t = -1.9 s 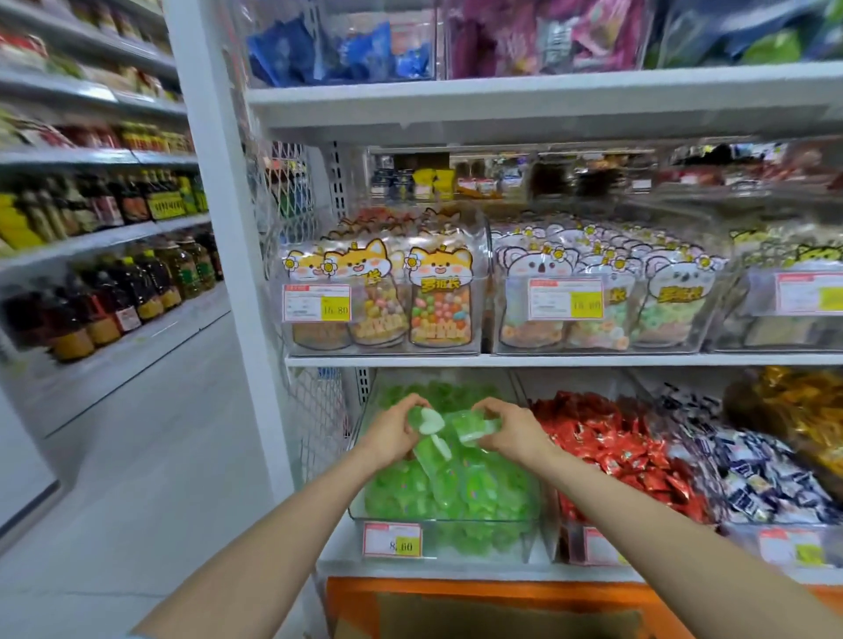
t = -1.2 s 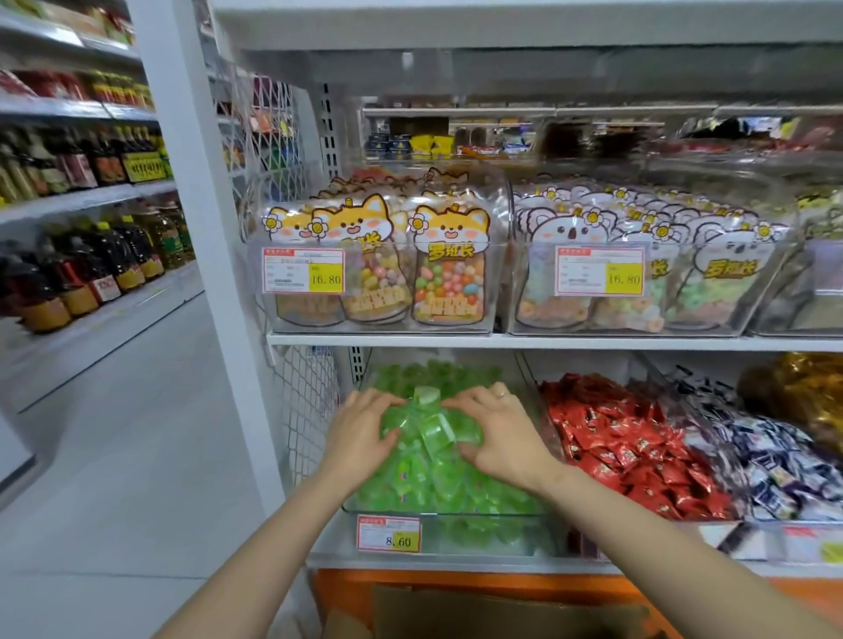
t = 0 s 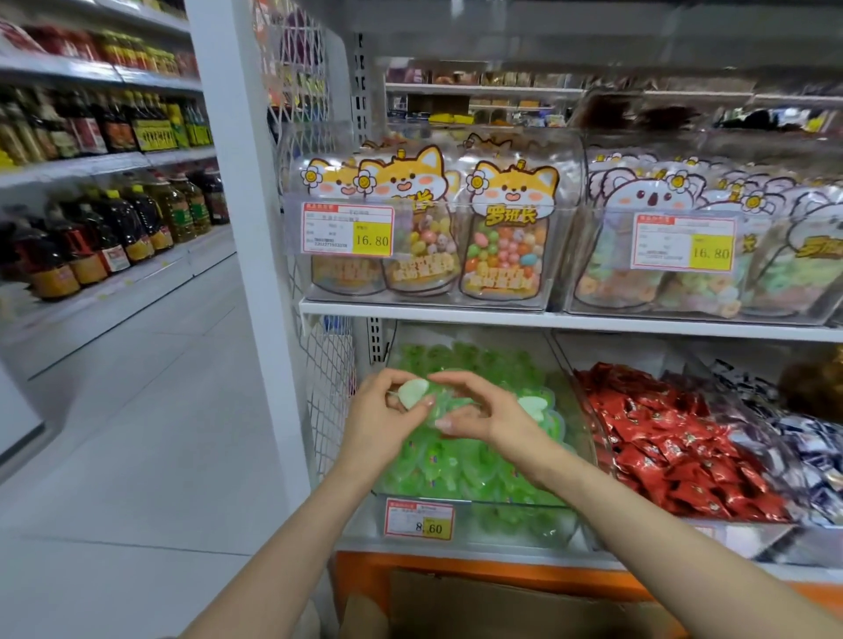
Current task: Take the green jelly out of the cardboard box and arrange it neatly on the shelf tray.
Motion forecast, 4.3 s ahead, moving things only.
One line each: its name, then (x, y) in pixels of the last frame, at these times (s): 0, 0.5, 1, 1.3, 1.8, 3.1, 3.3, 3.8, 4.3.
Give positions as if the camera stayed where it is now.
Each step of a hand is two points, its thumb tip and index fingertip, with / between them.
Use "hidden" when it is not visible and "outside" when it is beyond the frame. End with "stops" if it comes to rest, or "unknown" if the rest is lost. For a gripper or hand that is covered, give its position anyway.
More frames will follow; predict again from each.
green jelly cup: (411, 394) (437, 402) (433, 424) (432, 343) (413, 335) (406, 342) hidden hidden hidden
green jelly cup: hidden hidden (454, 382) (454, 382) (454, 382) (445, 375) (414, 359) (415, 345) (414, 344)
left hand: (430, 400)/(420, 383) (425, 390)/(449, 393) (425, 388)/(438, 423) (397, 386)/(397, 391) (386, 391)/(391, 390) (466, 399)/(445, 347) (435, 373)/(401, 343) (423, 366)/(416, 331) (417, 360)/(417, 333)
right hand: (434, 428)/(426, 380) (446, 432)/(441, 355) (431, 464)/(431, 398) (421, 362)/(429, 324) (412, 341)/(412, 321) (451, 358)/(438, 361) (465, 361)/(464, 357) (483, 398)/(475, 385) (453, 430)/(452, 394)

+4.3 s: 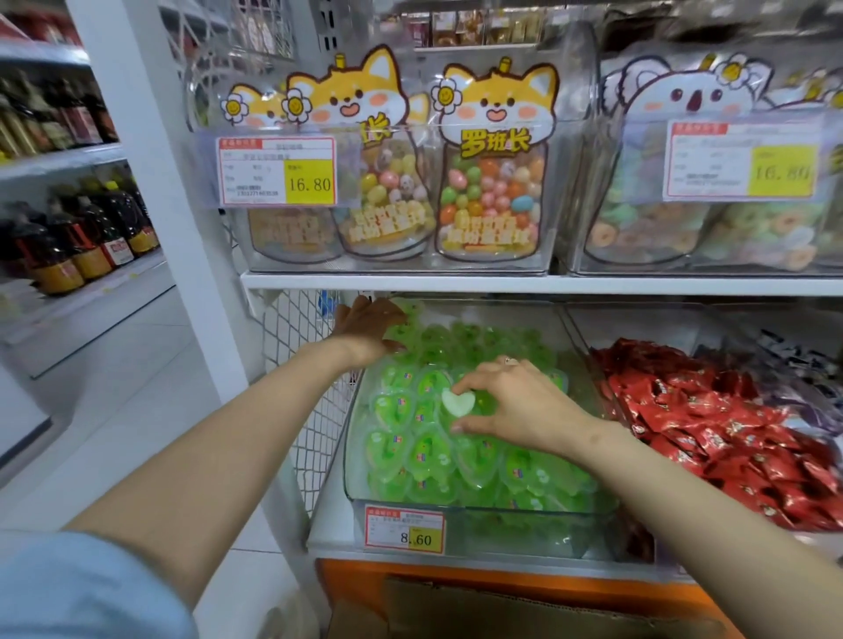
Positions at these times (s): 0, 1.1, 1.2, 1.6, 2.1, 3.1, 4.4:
green jelly cup: (458, 407) (458, 362) (453, 363) (461, 375) (446, 421) (436, 313) hidden
green jelly cup: hidden hidden hidden hidden hidden (542, 393) (486, 381)
left hand: (407, 342)/(409, 312) (477, 391)/(458, 327) (474, 392)/(452, 329) (465, 430)/(450, 333) (464, 447)/(464, 367) (450, 330)/(431, 289) (510, 399)/(493, 349)
right hand: (445, 422)/(445, 379) (472, 380)/(455, 356) (465, 380)/(450, 358) (467, 356)/(448, 360) (437, 384)/(450, 380) (527, 426)/(538, 380) (484, 416)/(490, 355)

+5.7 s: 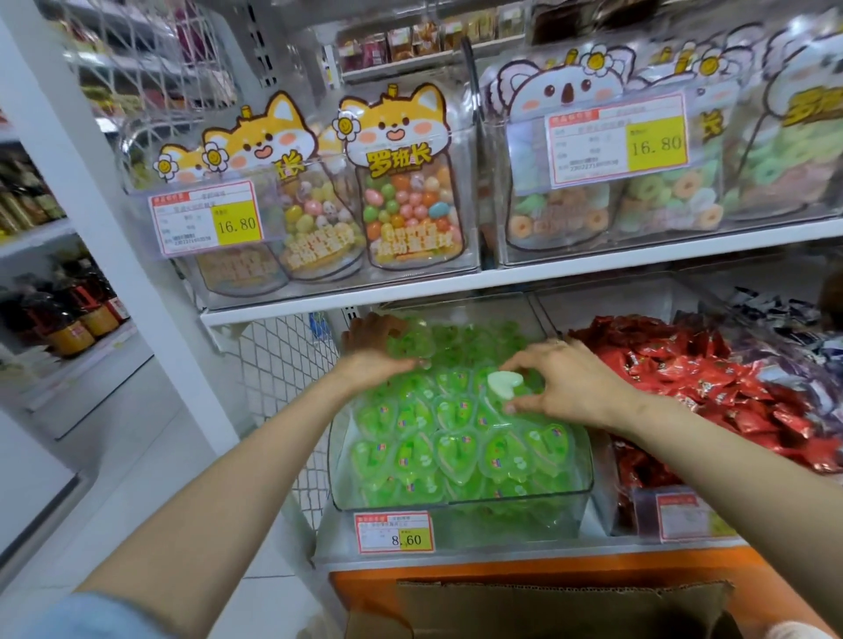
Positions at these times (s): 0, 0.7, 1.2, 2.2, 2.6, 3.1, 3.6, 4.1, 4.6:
green jelly cup: (504, 391) (479, 352) (448, 391) (450, 387) (477, 358) (448, 320) (436, 322) (434, 322) (430, 328)
left hand: (438, 363)/(407, 334) (422, 361)/(408, 318) (475, 421)/(444, 345) (426, 401)/(428, 406) (430, 371)/(424, 344) (421, 357)/(418, 312) (419, 354)/(417, 310) (421, 354)/(414, 307) (408, 392)/(403, 339)
right hand: (496, 405)/(492, 361) (474, 361)/(480, 340) (475, 402)/(441, 382) (428, 418)/(454, 357) (461, 378)/(482, 333) (445, 340)/(448, 303) (454, 322)/(442, 306) (439, 326)/(435, 306) (462, 350)/(454, 320)

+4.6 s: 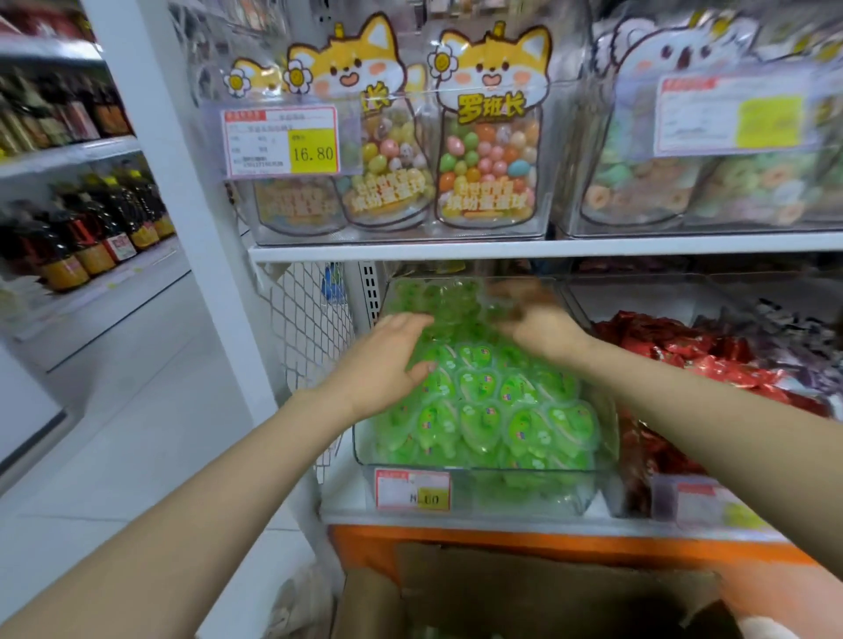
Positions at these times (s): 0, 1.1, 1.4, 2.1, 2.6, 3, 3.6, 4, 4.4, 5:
green jelly cup: hidden outside outside outside outside (525, 599) (490, 389) (500, 394) (452, 350) (453, 359)
green jelly cup: hidden outside outside outside outside (596, 571) (630, 400) (566, 363) (576, 346) (523, 334)
green jelly cup: hidden hidden hidden hidden hidden (574, 607) (582, 452) (518, 403) (505, 394) (505, 394)
left hand: (439, 358)/(437, 305) outside outside outside outside (516, 631)/(523, 579) (502, 409)/(487, 372) (547, 426)/(524, 355) (474, 369)/(452, 312) (467, 374)/(464, 321)
right hand: (488, 326)/(483, 296) outside outside outside outside (591, 631)/(559, 533) (599, 457)/(590, 374) (524, 414)/(538, 339) (535, 390)/(555, 321) (509, 332)/(524, 321)

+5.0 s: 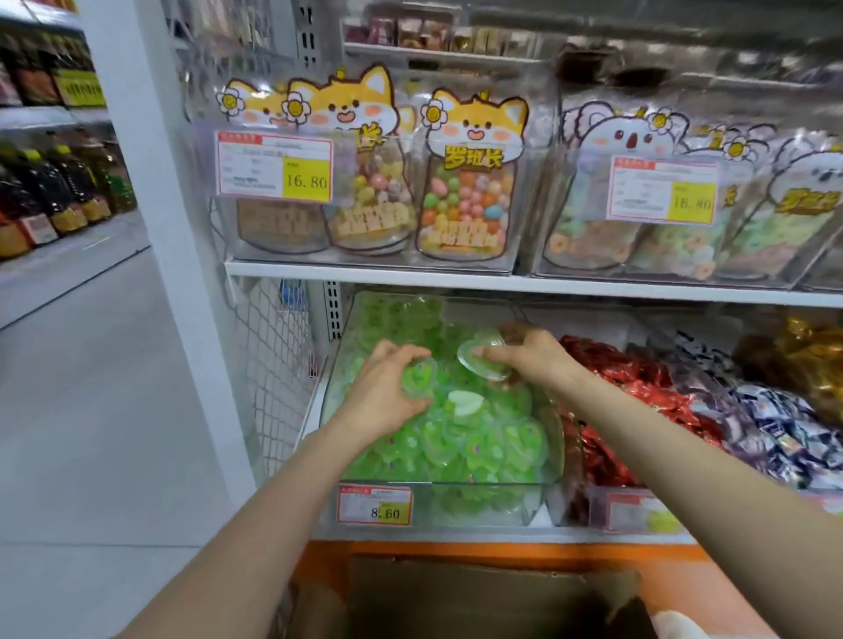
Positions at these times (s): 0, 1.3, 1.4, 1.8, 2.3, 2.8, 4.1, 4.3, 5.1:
green jelly cup: (419, 377) (410, 378) (414, 377) (417, 370) (456, 369) (462, 367) (460, 310) stops
green jelly cup: (483, 356) (449, 327) (449, 325) hidden hidden hidden hidden hidden hidden
green jelly cup: (464, 408) (464, 408) (464, 408) (464, 408) (464, 408) (464, 408) (462, 409) (459, 404) (453, 376)
left hand: (431, 392)/(430, 341) (427, 394)/(416, 345) (430, 394)/(421, 346) (432, 391)/(422, 338) (461, 394)/(446, 332) (450, 351)/(475, 351) (477, 416)/(467, 383) (474, 412)/(464, 381) (440, 365)/(458, 378)
right hand: (471, 353)/(484, 343) (429, 314)/(436, 321) (429, 314)/(435, 322) (437, 369)/(435, 349) (453, 408)/(454, 347) (466, 402)/(451, 333) (460, 329)/(460, 300) (466, 324)/(463, 297) (454, 403)/(463, 344)

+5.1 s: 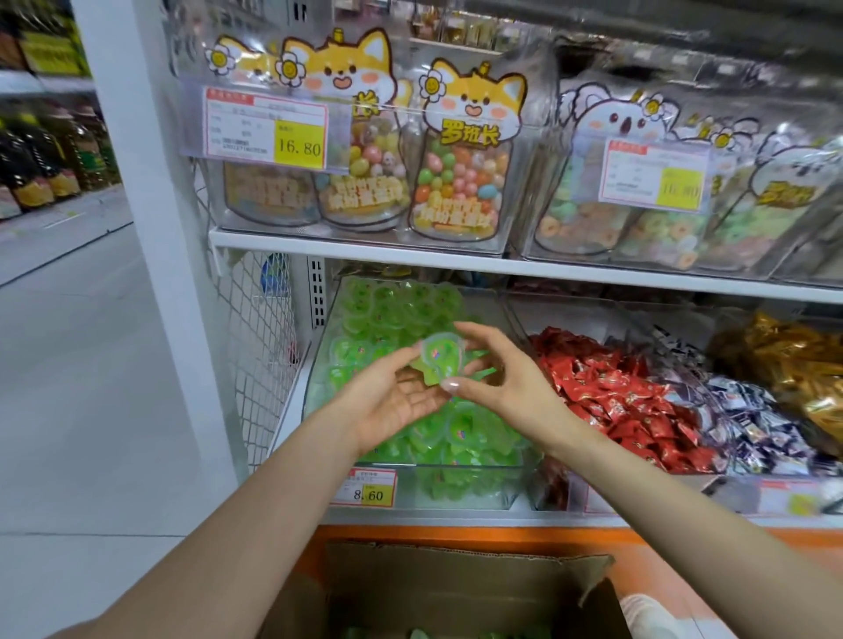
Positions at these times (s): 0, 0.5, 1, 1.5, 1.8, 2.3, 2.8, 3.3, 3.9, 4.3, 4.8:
green jelly cup: (440, 358) (462, 322) (450, 316) (450, 321) (450, 321) hidden hidden hidden hidden hidden hidden
bunch of green jelly cups: hidden hidden hidden hidden outside outside outside outside outside (456, 578) (433, 379)
bunch of green jelly cups: hidden hidden hidden hidden outside outside outside outside outside (553, 597) (627, 537)
left hand: (427, 347)/(445, 361) (404, 342)/(409, 348) (385, 345)/(392, 345) (397, 359)/(403, 358) (445, 486)/(453, 480) outside outside outside outside (465, 613)/(458, 553) (438, 392)/(417, 355)
right hand: (440, 385)/(451, 327) (456, 342)/(464, 299) (450, 331)/(449, 297) (468, 330)/(464, 295) (496, 462)/(472, 429) outside outside outside outside/(436, 629) (520, 594)/(496, 525) (549, 533)/(543, 467)

